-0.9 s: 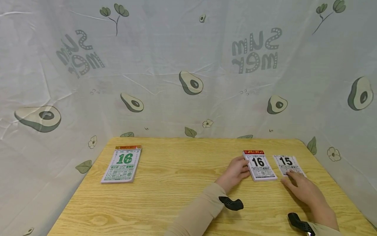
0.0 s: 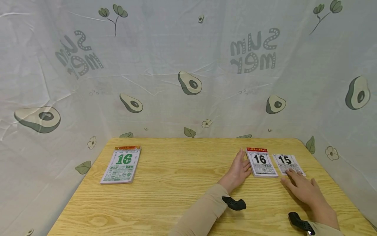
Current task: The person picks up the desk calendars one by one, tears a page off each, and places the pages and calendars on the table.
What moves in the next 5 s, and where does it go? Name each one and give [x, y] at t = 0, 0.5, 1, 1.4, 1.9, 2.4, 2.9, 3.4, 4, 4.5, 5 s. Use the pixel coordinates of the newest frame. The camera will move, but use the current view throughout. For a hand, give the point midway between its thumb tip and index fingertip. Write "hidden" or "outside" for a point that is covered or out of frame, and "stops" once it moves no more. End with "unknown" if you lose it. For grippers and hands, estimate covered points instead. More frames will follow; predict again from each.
left hand: [247, 150] [246, 149] [241, 148] [235, 150] [220, 151] [203, 150] [183, 145] [161, 142] [136, 144] [116, 149] [103, 155]
right hand: [288, 174] [288, 172] [288, 170] [287, 166] [280, 160] [268, 162] [249, 165] [230, 167] [208, 165] [190, 166] [179, 165]

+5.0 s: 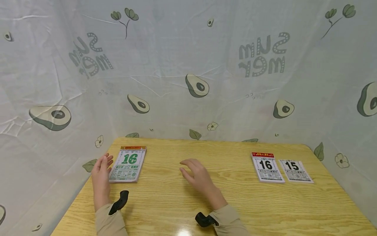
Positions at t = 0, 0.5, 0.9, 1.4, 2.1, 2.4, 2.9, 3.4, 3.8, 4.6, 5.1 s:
tear-off calendar with green print: [128, 164] [128, 164] [128, 164] [129, 164] [134, 164] [135, 164] stops
calendar page with green 16: [128, 165] [128, 165] [128, 165] [129, 165] [134, 165] [135, 165] stops
left hand: [110, 154] [107, 159] [106, 160] [107, 160] [111, 161] [112, 162] [113, 163] [115, 161] [117, 159] [125, 160] [126, 161]
right hand: [184, 166] [175, 165] [169, 163] [162, 162] [158, 165] unknown

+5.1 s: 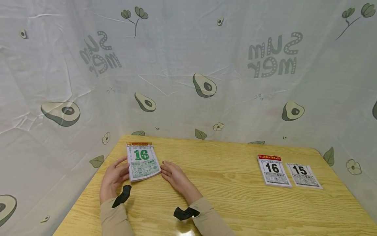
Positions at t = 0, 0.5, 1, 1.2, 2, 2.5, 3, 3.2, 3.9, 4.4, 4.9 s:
tear-off calendar with green print: [143, 161] [142, 158] [144, 155] [146, 153] [160, 150] [167, 149] [175, 150] [179, 151] [190, 153] [195, 155] [197, 155]
calendar page with green 16: [143, 162] [142, 158] [144, 156] [146, 154] [160, 150] [167, 150] [175, 151] [179, 151] [190, 154] [195, 155] [197, 156]
left hand: [132, 159] [132, 158] [133, 156] [135, 155] [148, 151] [156, 150] [164, 151] [168, 151] [179, 150] [183, 150] [185, 150]
right hand: [168, 162] [168, 162] [168, 160] [169, 159] [181, 158] [187, 158] [196, 159] [200, 160] [211, 163] [216, 165] [219, 165]

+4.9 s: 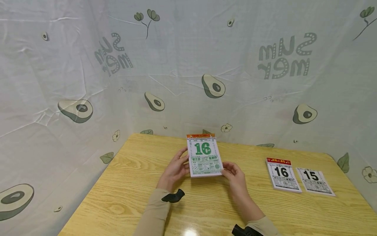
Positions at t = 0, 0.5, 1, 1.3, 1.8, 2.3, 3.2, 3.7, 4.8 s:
tear-off calendar with green print: [204, 155] [205, 154] [208, 153] [211, 155] [215, 156] [216, 157] [217, 158] [217, 159] [219, 163]
calendar page with green 16: [204, 156] [205, 154] [208, 154] [211, 156] [215, 157] [216, 157] [217, 157] [217, 155] [218, 153]
left hand: [192, 150] [193, 149] [196, 149] [199, 150] [203, 151] [203, 151] [205, 152] [206, 152] [208, 155]
right hand: [226, 166] [229, 162] [228, 158] [220, 165] [212, 176] [212, 176] [215, 176] [219, 168] [227, 156]

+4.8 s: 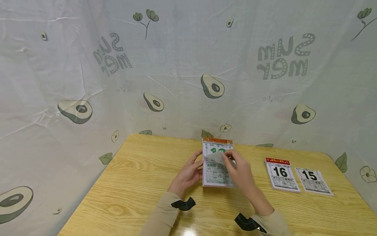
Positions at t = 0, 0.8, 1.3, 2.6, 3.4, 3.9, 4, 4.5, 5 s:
calendar page with green 16: [217, 153] [218, 138] [220, 133] [225, 138] [227, 140] [226, 141] [226, 141] [227, 141] [228, 138]
right hand: [227, 156] [227, 126] [227, 116] [236, 120] [239, 125] [240, 125] [240, 125] [242, 126] [245, 126]

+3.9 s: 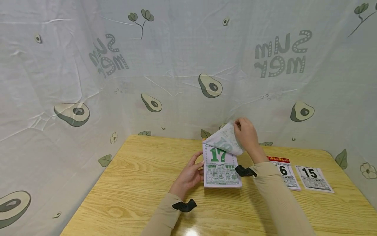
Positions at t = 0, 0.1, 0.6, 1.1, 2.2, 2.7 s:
tear-off calendar with green print: [221, 163] [221, 163] [220, 162] [218, 160] [216, 158] [209, 154]
calendar page with green 16: [225, 140] [225, 140] [226, 140] [227, 138] [226, 137] [231, 133]
left hand: [208, 156] [207, 156] [207, 155] [205, 154] [202, 152] [196, 150]
right hand: [238, 124] [238, 124] [241, 125] [244, 125] [243, 125] [252, 125]

